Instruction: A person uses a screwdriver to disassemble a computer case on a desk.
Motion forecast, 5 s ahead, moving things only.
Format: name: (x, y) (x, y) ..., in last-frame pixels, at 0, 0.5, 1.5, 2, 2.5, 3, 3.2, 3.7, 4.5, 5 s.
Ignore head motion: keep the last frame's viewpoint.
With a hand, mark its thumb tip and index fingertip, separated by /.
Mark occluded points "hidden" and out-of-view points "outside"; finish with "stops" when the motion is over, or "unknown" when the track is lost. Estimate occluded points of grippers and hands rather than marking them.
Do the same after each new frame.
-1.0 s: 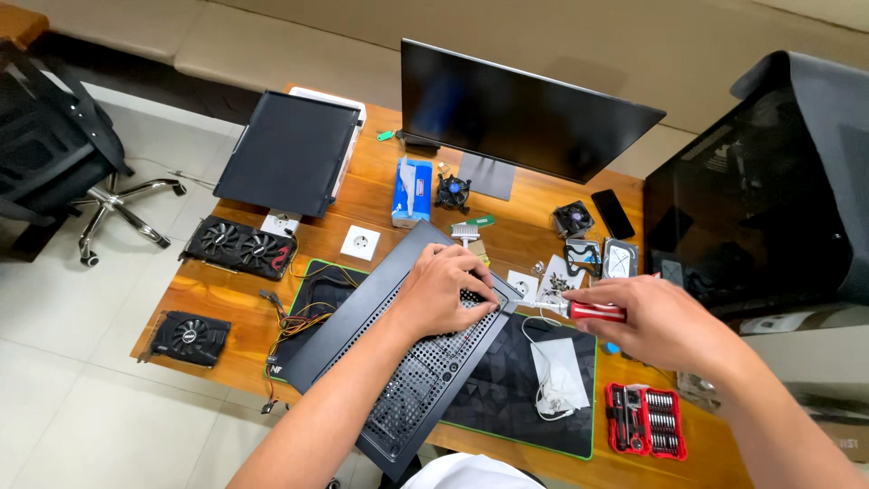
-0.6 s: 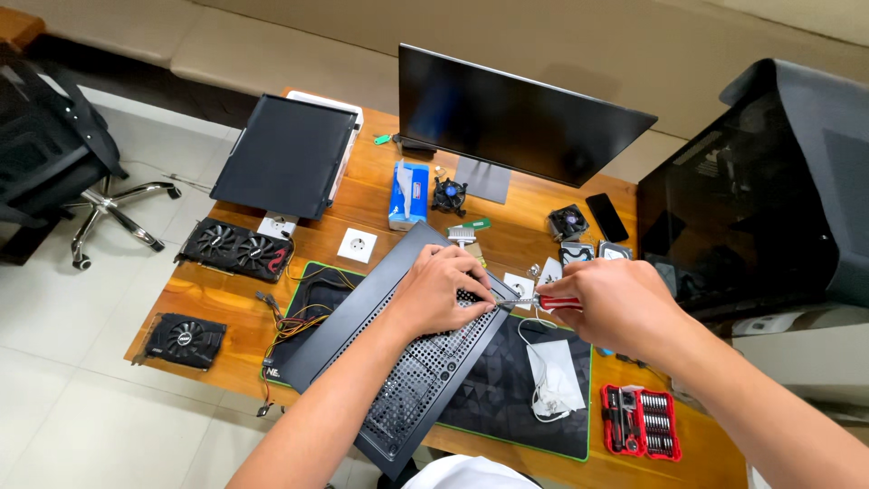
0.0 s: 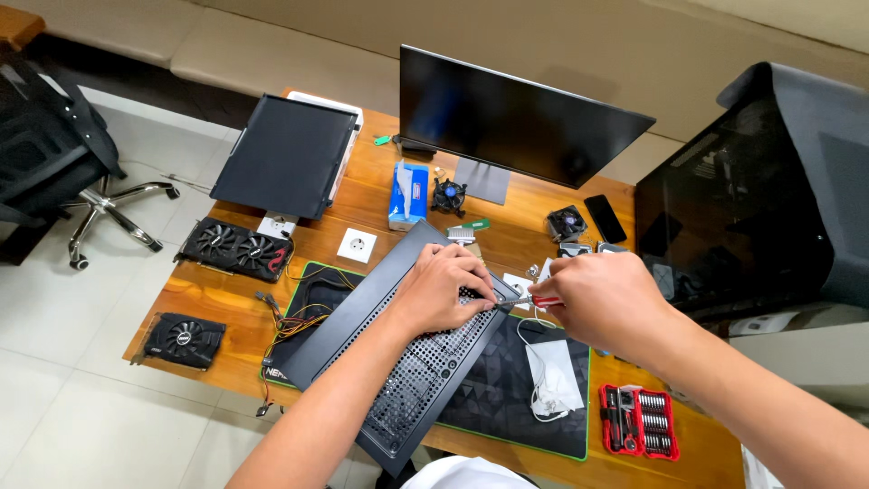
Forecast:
red-handled screwdriver: (540, 300) (532, 299) (513, 295) (513, 297) (514, 290) (515, 291) (516, 289) (519, 287) (518, 283) (527, 281)
left hand: (488, 307)/(490, 304) (488, 308)/(488, 305) (488, 308)/(491, 306) (488, 308)/(491, 306) (487, 304)/(492, 300) (499, 305)/(501, 298) (499, 302)/(500, 298) (496, 299)/(500, 296) (520, 301)/(524, 272) (527, 301)/(533, 283)
right hand: (555, 313)/(542, 295) (526, 286)/(533, 292) (550, 299)/(520, 281) (505, 284)/(551, 286) (515, 289)/(529, 279) (526, 290)/(529, 281) (533, 294)/(537, 289) (526, 294)/(540, 274) (533, 290)/(530, 267) (534, 276)/(574, 267)

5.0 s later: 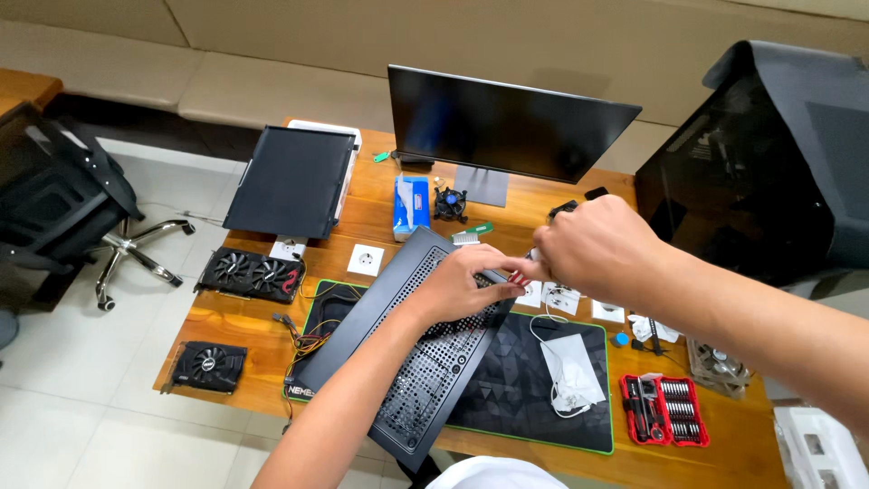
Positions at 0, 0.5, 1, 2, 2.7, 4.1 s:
red-handled screwdriver: (523, 272) (526, 271) (520, 280) (525, 279) (528, 283) (514, 290)
left hand: (526, 291)/(530, 274) (523, 292)/(531, 270) (517, 298)/(519, 277) (518, 300)/(522, 281) (521, 298)/(522, 278) (511, 304)/(513, 283)
right hand: (529, 265)/(566, 254) (525, 269)/(573, 262) (516, 271)/(566, 270) (523, 283)/(550, 269) (523, 280)/(565, 267) (523, 299)/(543, 286)

